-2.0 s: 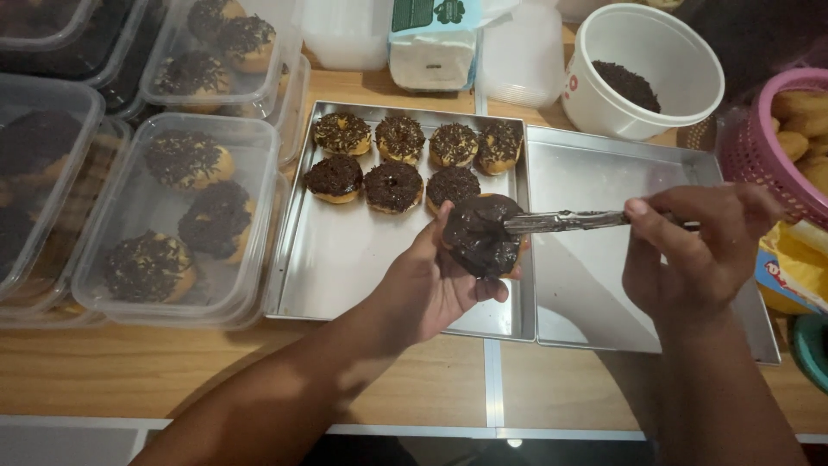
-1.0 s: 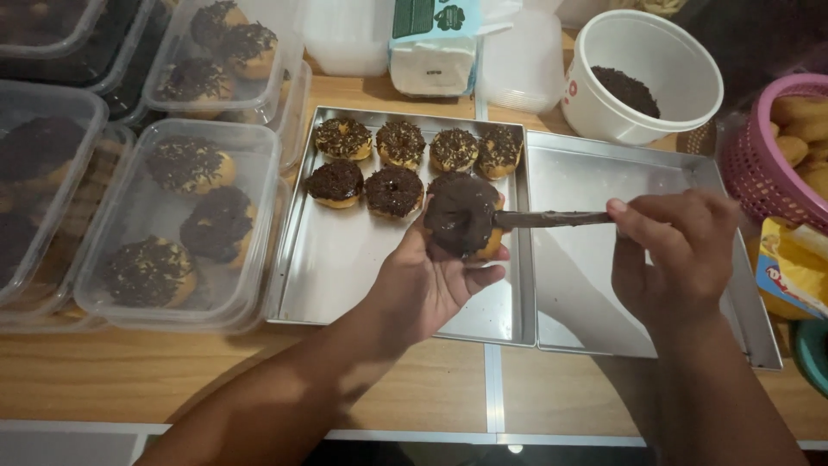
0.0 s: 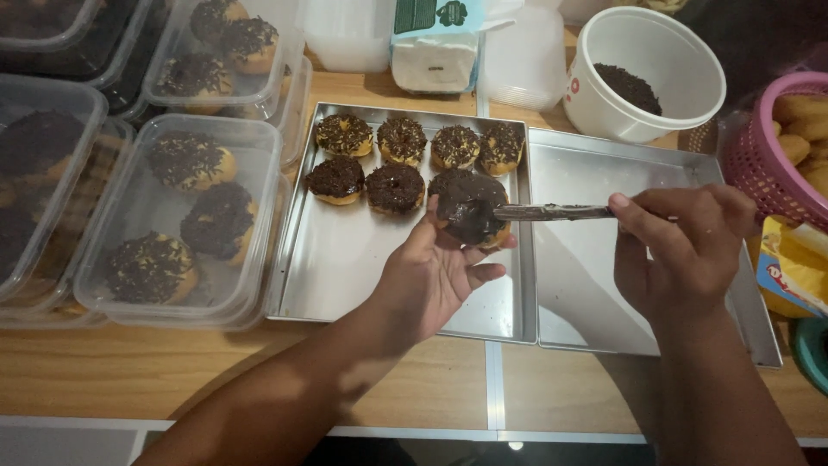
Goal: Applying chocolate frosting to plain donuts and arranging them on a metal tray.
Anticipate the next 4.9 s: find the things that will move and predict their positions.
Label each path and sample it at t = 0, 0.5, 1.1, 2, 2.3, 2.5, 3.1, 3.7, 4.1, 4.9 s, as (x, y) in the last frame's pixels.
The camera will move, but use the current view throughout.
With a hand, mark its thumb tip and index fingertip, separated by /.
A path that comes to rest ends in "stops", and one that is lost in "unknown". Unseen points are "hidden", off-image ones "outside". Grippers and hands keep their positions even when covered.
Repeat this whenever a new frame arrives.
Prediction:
chocolate-frosted donut: (472, 211) (467, 204) (468, 203) (474, 211) (480, 217) (486, 221) (496, 225) (500, 232) (506, 243) (502, 239)
left hand: (434, 199)/(492, 201) (426, 196)/(478, 189) (426, 194)/(474, 183) (437, 197)/(492, 192) (441, 198)/(498, 193) (446, 200)/(502, 200) (452, 209)/(497, 200) (466, 218)/(482, 208) (477, 231)/(489, 210) (474, 223)/(489, 211)
right hand: (630, 201)/(612, 207) (633, 205)/(615, 216) (632, 199)/(611, 207) (645, 194)/(630, 203) (642, 194)/(627, 201) (641, 195)/(623, 206) (615, 201)/(605, 211) (619, 201)/(604, 212) (625, 195)/(611, 203) (643, 202)/(614, 215)

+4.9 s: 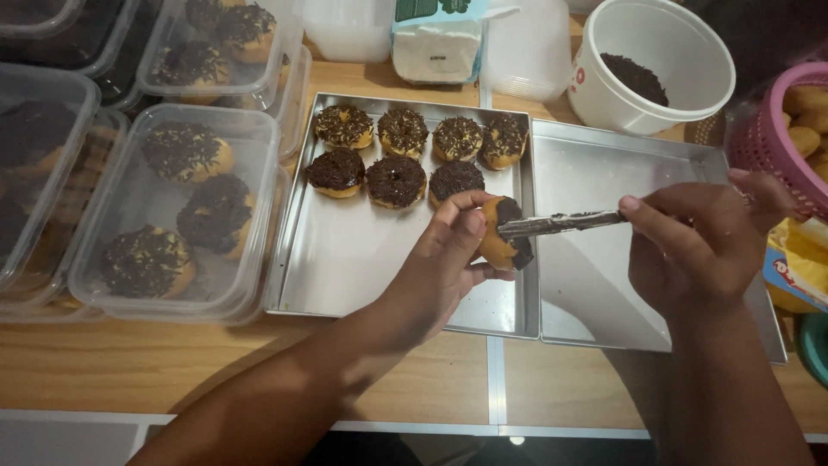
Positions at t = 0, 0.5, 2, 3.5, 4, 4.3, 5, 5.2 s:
chocolate-frosted donut: (505, 233) (502, 233) (501, 231) (516, 248) (510, 247) (497, 235) (527, 252) (535, 262)
metal spreading knife: (593, 220) (601, 212) (589, 243) (574, 260) (590, 251) (600, 236) (586, 265) (574, 271)
left hand: (477, 216)/(492, 204) (472, 211)/(492, 204) (472, 209)/(505, 205) (502, 237)/(515, 219) (493, 235)/(511, 218) (476, 211)/(511, 211) (503, 242)/(513, 230) (514, 257)/(524, 242)
right hand: (651, 195)/(621, 208) (662, 194)/(635, 204) (632, 218)/(627, 226) (602, 246)/(618, 248) (620, 237)/(636, 242) (648, 228)/(647, 219) (620, 222)/(619, 231) (605, 231)/(605, 241)

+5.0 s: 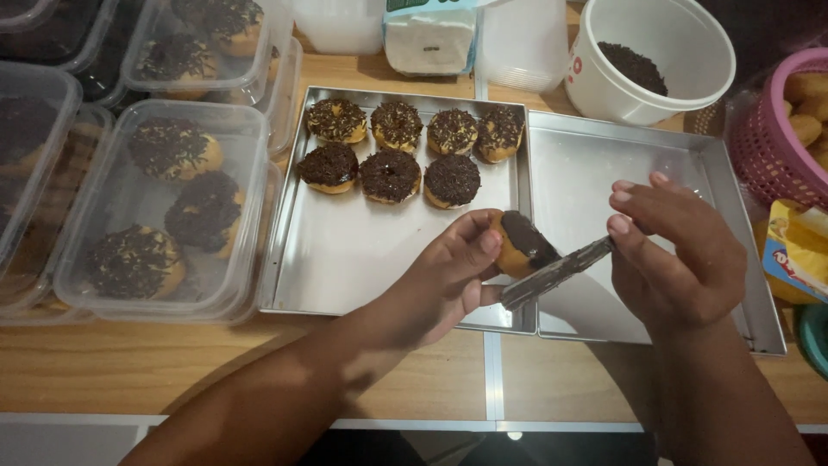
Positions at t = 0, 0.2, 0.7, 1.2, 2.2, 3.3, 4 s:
chocolate-frosted donut: (523, 246) (530, 256) (532, 266) (525, 282) (485, 213) (473, 207) (463, 208)
metal spreading knife: (582, 259) (570, 266) (572, 266) (595, 255) (624, 182) (581, 196) (563, 210)
left hand: (498, 236)/(509, 224) (508, 252)/(519, 236) (497, 253)/(532, 246) (477, 254)/(541, 265) (441, 189)/(496, 187) (424, 183)/(483, 183) (412, 181)/(480, 187)
right hand: (616, 215)/(615, 224) (601, 224)/(601, 235) (607, 224)/(605, 236) (641, 211)/(633, 227) (654, 206)/(666, 193) (614, 210)/(608, 195) (603, 208)/(592, 207)

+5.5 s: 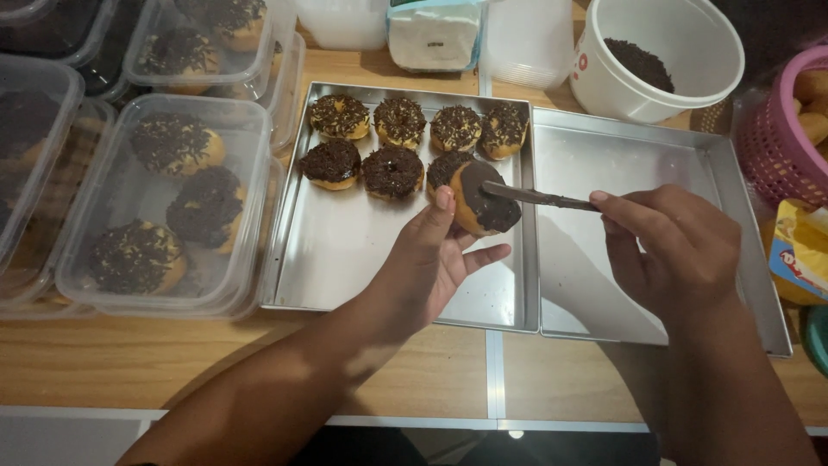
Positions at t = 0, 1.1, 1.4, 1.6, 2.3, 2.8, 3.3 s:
chocolate-frosted donut: (485, 198) (492, 198) (492, 197) (493, 198) (502, 214) (494, 206) (480, 197)
left hand: (444, 192)/(485, 181) (453, 191)/(492, 184) (454, 193)/(489, 189) (453, 193)/(490, 187) (477, 211)/(492, 215) (471, 210)/(485, 200) (463, 202)/(471, 189)
right hand: (610, 206)/(600, 201) (616, 201)/(603, 199) (617, 200)/(602, 200) (616, 201)/(602, 200) (628, 192)/(601, 190) (640, 194)/(609, 196) (636, 201)/(602, 203)

